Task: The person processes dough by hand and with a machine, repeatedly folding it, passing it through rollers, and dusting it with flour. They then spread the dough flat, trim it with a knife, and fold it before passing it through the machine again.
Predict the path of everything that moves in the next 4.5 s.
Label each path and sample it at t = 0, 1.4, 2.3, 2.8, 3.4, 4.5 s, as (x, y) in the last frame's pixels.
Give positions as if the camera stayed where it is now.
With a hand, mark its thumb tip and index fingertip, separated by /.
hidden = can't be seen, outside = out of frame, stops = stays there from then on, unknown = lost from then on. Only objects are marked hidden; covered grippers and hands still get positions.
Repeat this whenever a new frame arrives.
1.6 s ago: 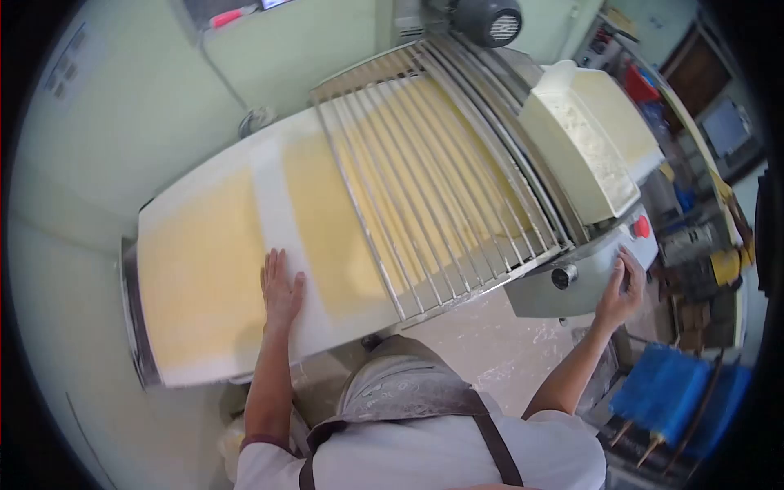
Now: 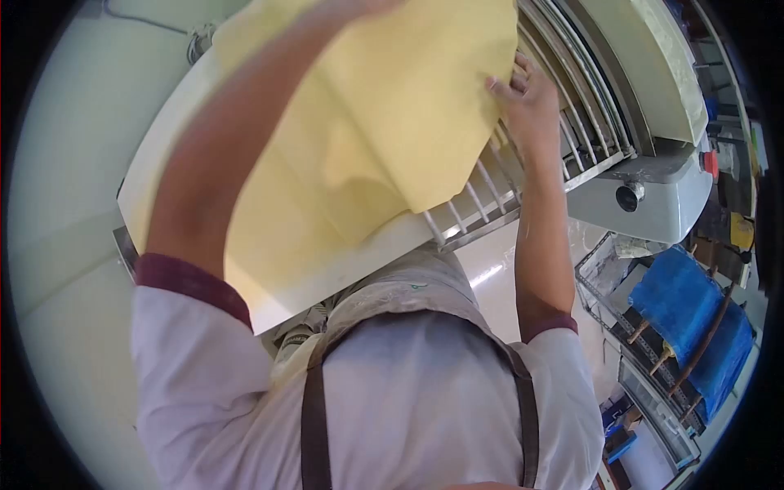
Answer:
large yellow dough sheet: hidden (355, 133) (311, 131) (239, 180) (212, 211) (193, 242)

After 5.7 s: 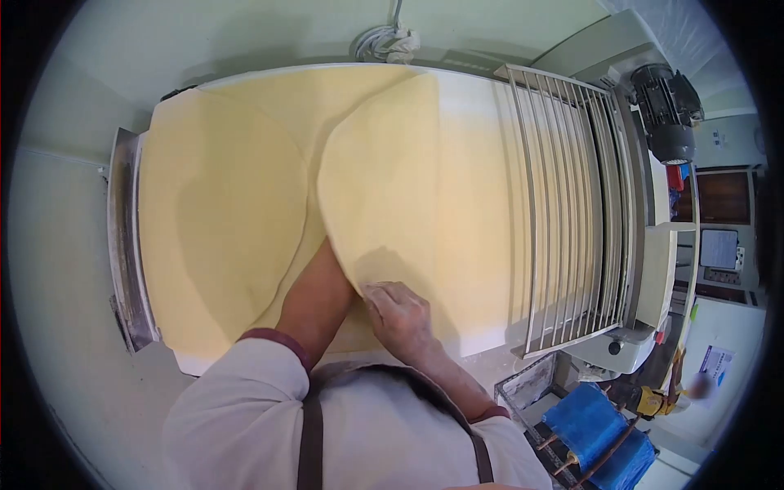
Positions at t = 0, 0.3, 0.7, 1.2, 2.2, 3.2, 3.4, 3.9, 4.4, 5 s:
large yellow dough sheet: (306, 208) (270, 225) (282, 252) (277, 232) (305, 247) (305, 247) (305, 247) (258, 241) (265, 222) (255, 231)
knife with green handle: hidden hidden hidden hidden hidden hidden hidden (554, 329) (391, 158) (309, 161)
left hand: (362, 126)/(403, 120) (295, 134)/(325, 130) (299, 143)/(282, 139) (301, 156)/(278, 127) (335, 185)/(316, 146) (318, 226)/(293, 192) (319, 182)/(303, 147) (269, 160)/(282, 157) (277, 154)/(293, 137) (259, 121)/(255, 110)
right hand: (372, 299)/(369, 289) (340, 305)/(338, 297) (383, 254)/(408, 218) (399, 203)/(426, 167) (448, 386)/(455, 370) (512, 301)/(516, 302) (500, 323)/(503, 323) (541, 319)/(535, 313) (352, 181)/(370, 183) (298, 181)/(306, 178)

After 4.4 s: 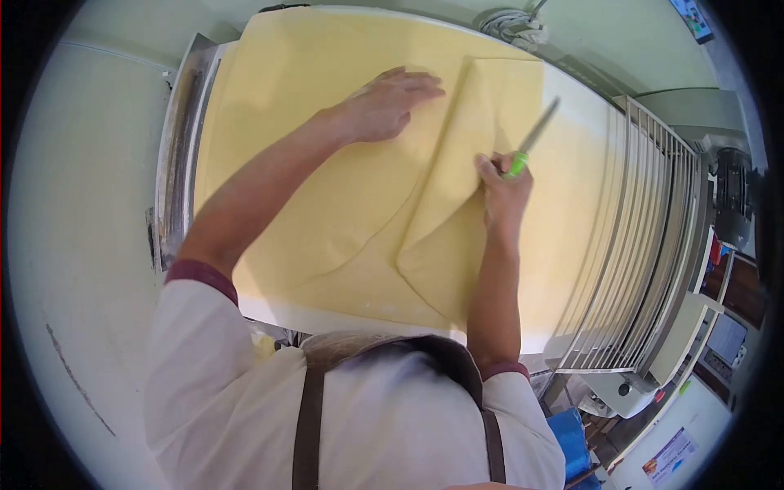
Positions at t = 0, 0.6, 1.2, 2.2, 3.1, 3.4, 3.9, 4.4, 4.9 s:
knife with green handle: (526, 151) (451, 125) (429, 123) (471, 125) (441, 131) (426, 130) (430, 180) (452, 241) (486, 180)
larger dough scrap: hidden hidden hidden hidden (378, 157) (378, 156) (373, 157) (364, 172) (425, 189)
left hand: (409, 104)/(431, 92) (397, 62)/(392, 50) (383, 195)/(365, 147) (420, 102)/(405, 90) (403, 86)/(391, 88) (397, 103)/(373, 106) (380, 128)/(359, 123) (366, 139)/(344, 128) (396, 186)/(396, 154)
right hand: (479, 158)/(498, 167) (431, 142)/(441, 141) (409, 155)/(406, 136) (463, 135)/(459, 130) (456, 129)/(443, 115) (443, 138)/(431, 127) (447, 182)/(433, 173) (470, 234)/(456, 230) (419, 218)/(420, 188)

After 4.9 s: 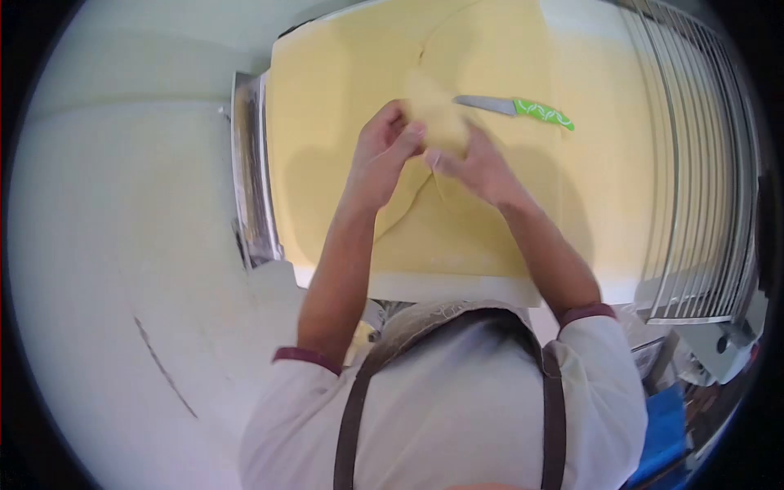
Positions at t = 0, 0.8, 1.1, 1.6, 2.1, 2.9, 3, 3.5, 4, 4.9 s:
knife with green handle: (514, 108) (514, 108) (513, 110) (501, 104) (445, 143) (500, 126) stops
larger dough scrap: (437, 119) (470, 205) (395, 174) (402, 157) (409, 158) (415, 205) (426, 211) (437, 214) (445, 226) (447, 222)
left hand: (405, 121)/(402, 98) (411, 189)/(424, 174) (399, 163)/(416, 166) (399, 153)/(403, 148) (403, 141)/(397, 147) (399, 205)/(391, 186) (411, 212)/(403, 190) (418, 217)/(418, 187) (440, 240)/(433, 198) (455, 256)/(451, 216)
right hand: (439, 146)/(437, 123) (461, 223)/(465, 191) (519, 141)/(527, 116) (501, 131)/(499, 117) (445, 158)/(449, 146) (443, 220)/(449, 192) (439, 231)/(447, 208) (449, 225)/(452, 211) (454, 248)/(460, 232) (480, 248)/(480, 244)

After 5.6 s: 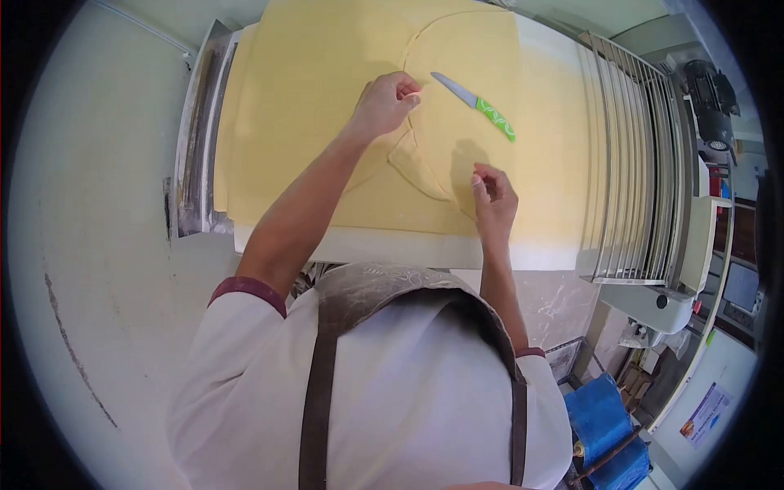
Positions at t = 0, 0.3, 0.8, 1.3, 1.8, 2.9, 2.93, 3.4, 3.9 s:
knife with green handle: (477, 103) (477, 103) (477, 103) (477, 103) (477, 103) (556, 299) (560, 290) hidden hidden
small triangular dough scrap: (419, 94) (430, 151) (392, 183) (393, 177) (385, 178) hidden hidden hidden hidden
left hand: (420, 102)/(415, 93) (436, 136)/(443, 127) (383, 184)/(377, 178) (386, 173)/(368, 166) (374, 199)/(372, 163) (464, 172)/(472, 130) (471, 176)/(477, 133) (536, 220)/(529, 179) (403, 148)/(374, 119)
right hand: (474, 179)/(480, 165) (422, 179)/(426, 155) (405, 191)/(408, 183) (407, 180)/(409, 173) (411, 175)/(408, 169) (546, 302)/(545, 300) (550, 294)/(548, 292) (618, 279)/(616, 276) (698, 302)/(701, 298)

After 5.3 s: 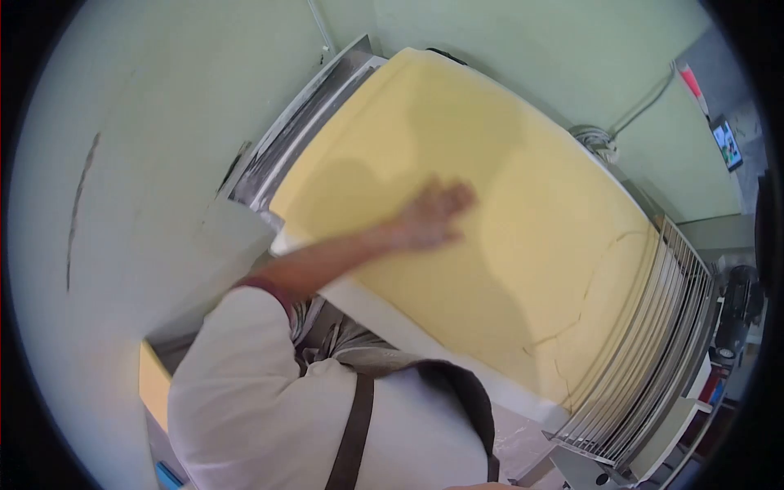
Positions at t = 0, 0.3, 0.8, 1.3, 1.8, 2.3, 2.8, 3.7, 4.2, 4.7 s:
large yellow dough sheet: (472, 227) (460, 210) (452, 213) (465, 221) (498, 256) (510, 251) (513, 252) (599, 316) (569, 306) (548, 276)
left hand: (460, 234)/(471, 194) (414, 58)/(419, 50) (306, 163)/(323, 174) (358, 98)/(366, 117) (554, 137)/(543, 130) (566, 133)/(563, 121) (581, 145)/(571, 128) (700, 229)/(689, 227) (619, 282)/(631, 253) (577, 281)/(593, 245)
right hand: (609, 458)/(623, 456) (590, 428)/(609, 423) (292, 210)/(321, 175) (295, 190)/(302, 172) (446, 311)/(466, 307) (466, 327)/(474, 321) (468, 314)/(474, 313) (608, 411)/(613, 401) (615, 476)/(637, 479) outside

